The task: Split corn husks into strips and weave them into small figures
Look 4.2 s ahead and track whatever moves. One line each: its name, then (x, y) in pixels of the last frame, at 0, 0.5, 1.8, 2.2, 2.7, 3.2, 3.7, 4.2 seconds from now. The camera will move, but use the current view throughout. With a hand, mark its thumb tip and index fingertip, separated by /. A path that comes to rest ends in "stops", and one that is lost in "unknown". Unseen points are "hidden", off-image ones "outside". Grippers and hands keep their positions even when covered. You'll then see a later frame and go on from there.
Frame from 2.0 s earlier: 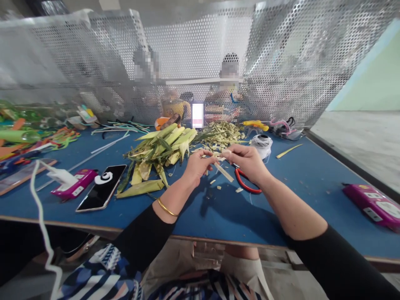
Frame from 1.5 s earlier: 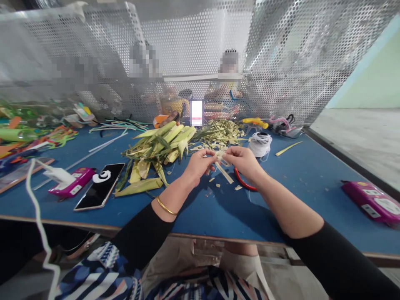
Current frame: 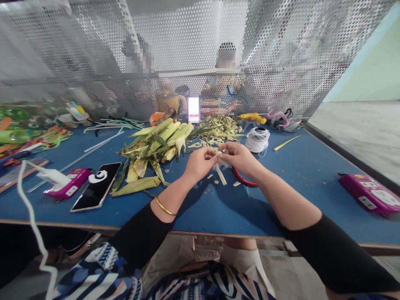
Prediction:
pale woven corn husk strips: (217, 157) (224, 163) (215, 161) (217, 160) (209, 152) (209, 153) (211, 154) (213, 153)
left hand: (218, 160)/(216, 158) (223, 166)/(223, 166) (221, 161)/(220, 165) (221, 159)/(220, 164) (213, 154)/(215, 150) (213, 154)/(216, 152) (215, 154)/(216, 154) (216, 151)/(214, 155)
right hand: (217, 155)/(219, 153) (221, 154)/(224, 158) (221, 150)/(223, 151) (224, 151)/(223, 154) (212, 160)/(215, 167) (212, 174)/(218, 177) (218, 153)/(220, 159) (217, 153)/(220, 161)

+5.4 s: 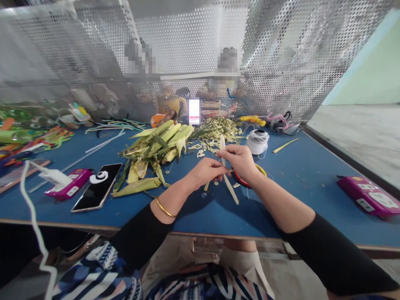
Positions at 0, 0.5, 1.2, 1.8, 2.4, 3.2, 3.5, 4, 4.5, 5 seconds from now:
pale woven corn husk strips: (224, 168) (217, 159) (222, 165) (212, 157) (216, 158) (213, 154) (212, 154) (216, 155) (222, 158) (223, 155)
left hand: (229, 168)/(229, 177) (220, 152)/(220, 166) (226, 167)/(226, 174) (218, 155)/(213, 161) (217, 152)/(218, 164) (219, 154)/(218, 154) (219, 154)/(217, 156) (217, 155)/(217, 159) (225, 159)/(224, 162) (222, 155)/(220, 152)
right hand: (218, 152)/(219, 158) (221, 151)/(223, 159) (216, 155)/(221, 161) (215, 161)/(221, 169) unknown

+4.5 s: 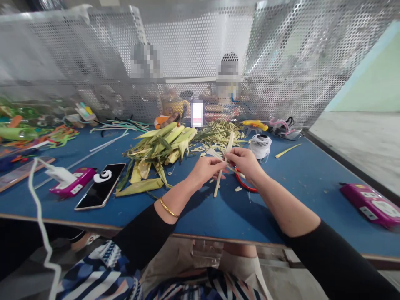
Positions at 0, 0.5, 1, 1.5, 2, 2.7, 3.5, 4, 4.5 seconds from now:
pale woven corn husk strips: (224, 161) (226, 159) (225, 159) (221, 158) (219, 160) (217, 157) (218, 163) (222, 173) (216, 159)
left hand: (227, 162)/(226, 165) (225, 158)/(223, 155) (224, 163)/(224, 162) (220, 159)/(219, 159) (222, 157)/(221, 164) (220, 154)/(220, 158) (225, 161)/(222, 166) (226, 168)/(226, 177) (216, 160)/(217, 160)
right hand: (225, 152)/(230, 161) (225, 152)/(229, 159) (224, 152)/(226, 157) (224, 159)/(226, 163) (222, 161)/(222, 166) (218, 161)/(218, 165) (225, 155)/(225, 161) (223, 157)/(225, 161) (222, 158)/(221, 163)

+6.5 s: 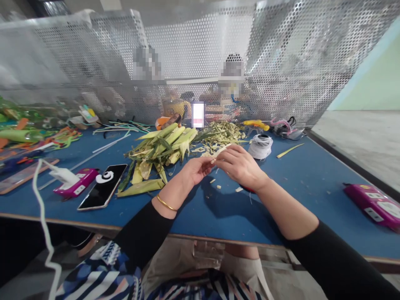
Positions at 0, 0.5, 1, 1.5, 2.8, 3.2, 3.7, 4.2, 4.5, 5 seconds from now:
pale woven corn husk strips: (214, 158) (215, 158) (222, 161) (216, 155) (217, 160) (218, 162) (219, 161) (226, 168) (230, 169) (227, 174)
left hand: (214, 160)/(211, 160) (221, 161)/(218, 161) (228, 164)/(225, 167) (219, 158)/(215, 158) (219, 161)/(216, 162) (218, 162)/(217, 165) (218, 164)/(218, 164) (226, 171)/(226, 176) (232, 176)/(231, 181) (237, 176)/(229, 182)
right hand: (218, 164)/(214, 166) (221, 158)/(217, 161) (226, 156)/(227, 161) (223, 155)/(222, 160) (221, 159)/(225, 165) (222, 161)/(225, 166) (223, 162)/(226, 167) (221, 158)/(226, 164) (231, 149)/(232, 155) (227, 150)/(229, 158)

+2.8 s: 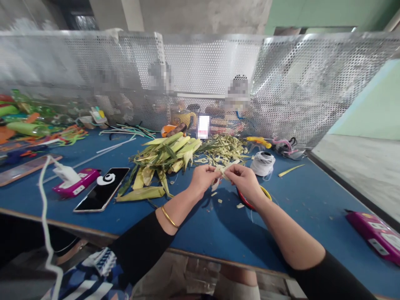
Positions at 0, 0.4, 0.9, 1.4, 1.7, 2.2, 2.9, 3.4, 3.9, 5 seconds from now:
pale woven corn husk strips: (221, 173) (221, 175) (223, 174) (230, 181) (234, 184) (231, 189) (219, 171) (219, 171) (218, 169) (224, 176)
left hand: (222, 174)/(220, 174) (221, 175)/(220, 177) (221, 176)/(221, 177) (229, 185)/(229, 190) (235, 191)/(234, 195) (241, 192)/(232, 196) (226, 175)/(223, 178) (227, 172)/(222, 172) (222, 169)/(220, 168) (226, 166)/(226, 181)
right hand: (225, 173)/(228, 178) (226, 174)/(228, 179) (227, 176)/(229, 181) (225, 171)/(229, 178) (236, 163)/(236, 169) (231, 164)/(232, 172) (237, 162)/(234, 162) (221, 178)/(227, 188) (228, 168)/(230, 168) (225, 166)/(227, 175)

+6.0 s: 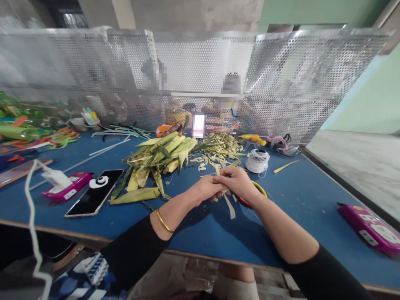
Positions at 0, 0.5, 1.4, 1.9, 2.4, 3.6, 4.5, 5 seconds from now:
pale woven corn husk strips: (223, 187) (222, 184) (214, 168) (212, 168) (216, 171) (215, 171) (215, 167) (219, 169)
left hand: (231, 186)/(228, 195) (231, 182)/(228, 190) (219, 170)/(220, 168) (219, 167)/(216, 171) (218, 165)/(218, 175) (221, 169)/(218, 171) (216, 162)/(218, 167) (211, 157)/(223, 167)
right hand: (213, 176)/(220, 184) (223, 166)/(224, 171) (213, 180)/(215, 191) (217, 174)/(222, 183) (221, 164)/(224, 181) (223, 168)/(218, 165) (232, 159)/(225, 161) (222, 170)/(220, 167)

